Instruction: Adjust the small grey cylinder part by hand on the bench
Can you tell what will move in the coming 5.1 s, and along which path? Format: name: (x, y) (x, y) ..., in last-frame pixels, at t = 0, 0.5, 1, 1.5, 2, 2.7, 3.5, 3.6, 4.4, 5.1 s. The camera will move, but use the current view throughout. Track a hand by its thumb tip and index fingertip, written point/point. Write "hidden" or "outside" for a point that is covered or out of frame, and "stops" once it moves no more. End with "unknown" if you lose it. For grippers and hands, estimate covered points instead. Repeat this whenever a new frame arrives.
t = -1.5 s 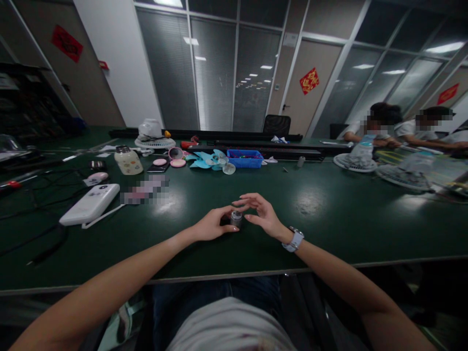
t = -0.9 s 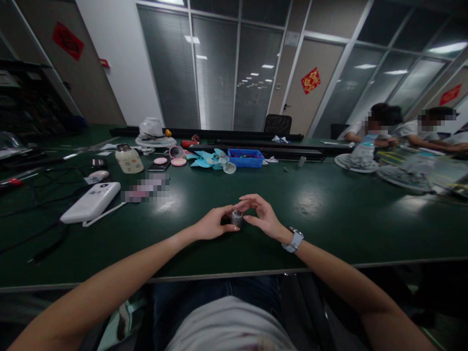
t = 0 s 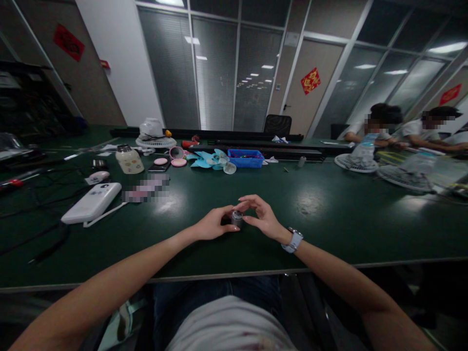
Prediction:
right hand: (241, 219)/(240, 201) (242, 220)/(237, 199) (241, 217)/(237, 200) (243, 215)/(241, 198) (242, 221)/(238, 200) (241, 225)/(236, 201) (241, 221)/(238, 199) (239, 222)/(237, 199) (238, 212)/(242, 195) (251, 212)/(248, 195)

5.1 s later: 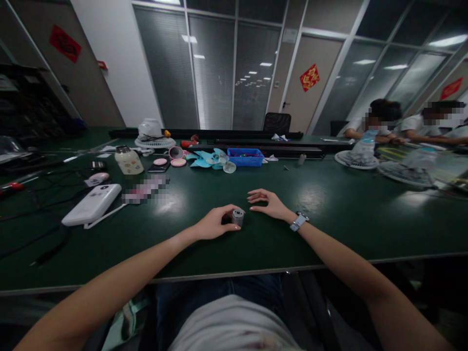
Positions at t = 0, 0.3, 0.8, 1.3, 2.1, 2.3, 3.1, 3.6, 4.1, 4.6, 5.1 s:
right hand: (252, 211)/(248, 194) (251, 207)/(249, 192) (238, 214)/(238, 196) (241, 207)/(239, 194) (242, 210)/(237, 196) (242, 208)/(239, 195) (240, 215)/(237, 199) (240, 216)/(237, 199) (237, 217)/(234, 202) (239, 211)/(240, 200) (252, 209)/(249, 196)

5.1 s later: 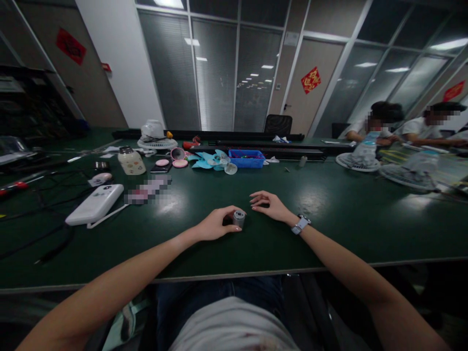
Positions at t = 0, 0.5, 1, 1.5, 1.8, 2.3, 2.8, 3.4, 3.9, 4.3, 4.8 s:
right hand: (253, 210)/(250, 197) (250, 205)/(251, 191) (239, 215)/(239, 201) (241, 211)/(238, 200) (244, 206)/(240, 199) (243, 212)/(236, 200) (250, 201)/(245, 195) (247, 204)/(243, 197) (238, 214)/(237, 202) (250, 210)/(247, 199) (250, 207)/(249, 194)

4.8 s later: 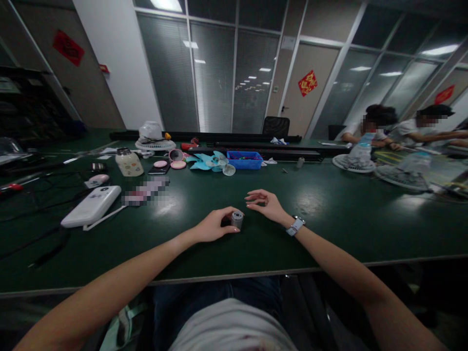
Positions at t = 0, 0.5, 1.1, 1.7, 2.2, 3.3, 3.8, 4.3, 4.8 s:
left hand: (239, 231)/(244, 216) (239, 230)/(243, 212) (240, 222)/(243, 212) (240, 221)/(240, 203) (240, 216)/(236, 205) (228, 203)/(227, 196) (224, 213)/(226, 203) (232, 206)/(230, 199) (238, 213)/(238, 209)
right hand: (248, 208)/(247, 195) (239, 214)/(240, 200) (250, 201)/(243, 197) (236, 231)/(232, 205) (235, 231)/(229, 218) (233, 231)/(228, 214) (233, 232)/(228, 214) (233, 232)/(228, 216) (233, 231)/(230, 218)

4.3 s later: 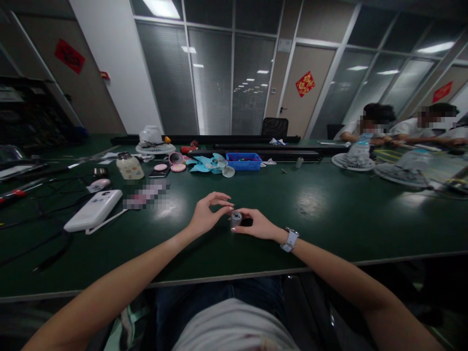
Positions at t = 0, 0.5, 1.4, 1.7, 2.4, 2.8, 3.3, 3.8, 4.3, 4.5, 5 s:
left hand: (232, 207)/(229, 200) (237, 214)/(237, 210) (239, 217)/(240, 213) (240, 218)/(236, 205) stops

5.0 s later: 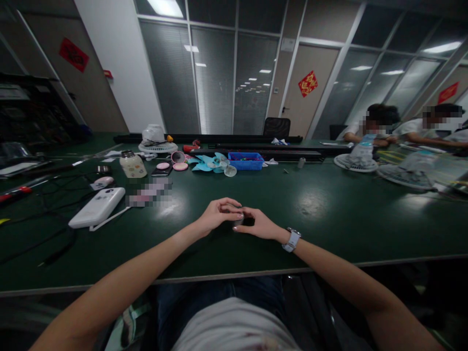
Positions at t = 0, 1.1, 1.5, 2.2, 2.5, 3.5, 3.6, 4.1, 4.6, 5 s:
left hand: (241, 218)/(240, 207) (222, 213)/(222, 205) (234, 207)/(230, 199) (240, 215)/(241, 207) (240, 216)/(242, 206) (242, 217)/(239, 206) (241, 215)/(238, 205) (221, 213)/(220, 203) (229, 206)/(226, 199) (242, 216)/(239, 208)
right hand: (234, 231)/(229, 214) (237, 229)/(233, 212) (238, 231)/(234, 216) (238, 231)/(234, 217) (237, 231)/(234, 218) (238, 233)/(239, 221) stops

